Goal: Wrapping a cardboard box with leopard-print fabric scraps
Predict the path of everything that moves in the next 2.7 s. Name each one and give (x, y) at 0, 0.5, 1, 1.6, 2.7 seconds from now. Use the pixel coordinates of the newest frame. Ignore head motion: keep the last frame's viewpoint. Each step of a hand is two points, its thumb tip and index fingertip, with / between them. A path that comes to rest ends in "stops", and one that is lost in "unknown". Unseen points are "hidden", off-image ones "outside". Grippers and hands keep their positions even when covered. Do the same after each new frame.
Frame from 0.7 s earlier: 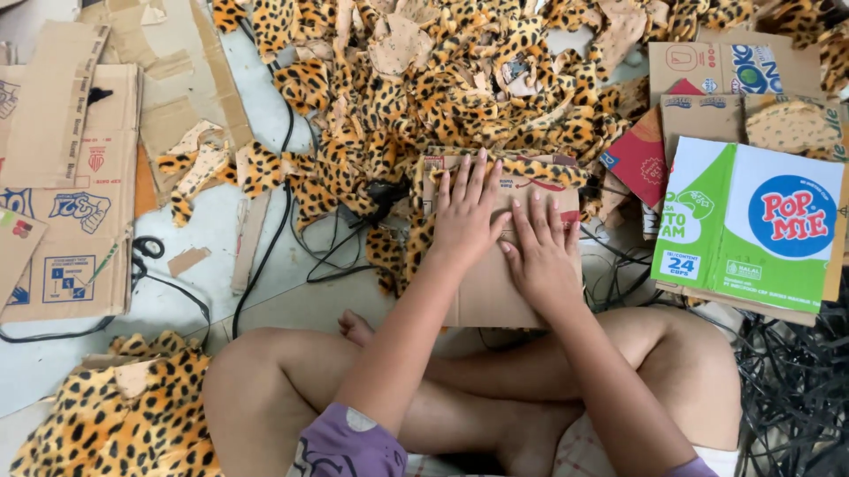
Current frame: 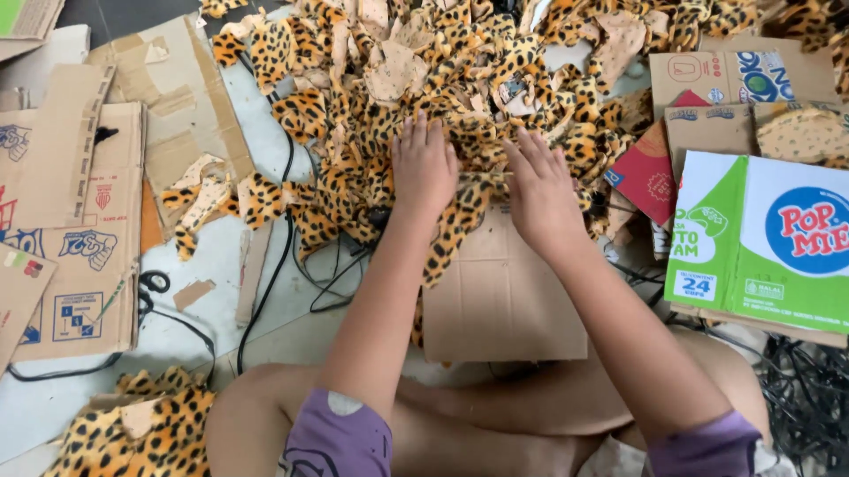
leopard-print fabric scrap: hidden (452, 137) (483, 95) (509, 255) (510, 215)
left hand: (451, 148)/(440, 124) (444, 136)/(432, 142) (457, 70)/(458, 86) (484, 252)/(476, 267) (492, 267)/(491, 235)
right hand: (509, 177)/(504, 142) (470, 166)/(465, 154) (510, 126)/(506, 114) (530, 265)/(534, 251) (555, 226)/(560, 213)

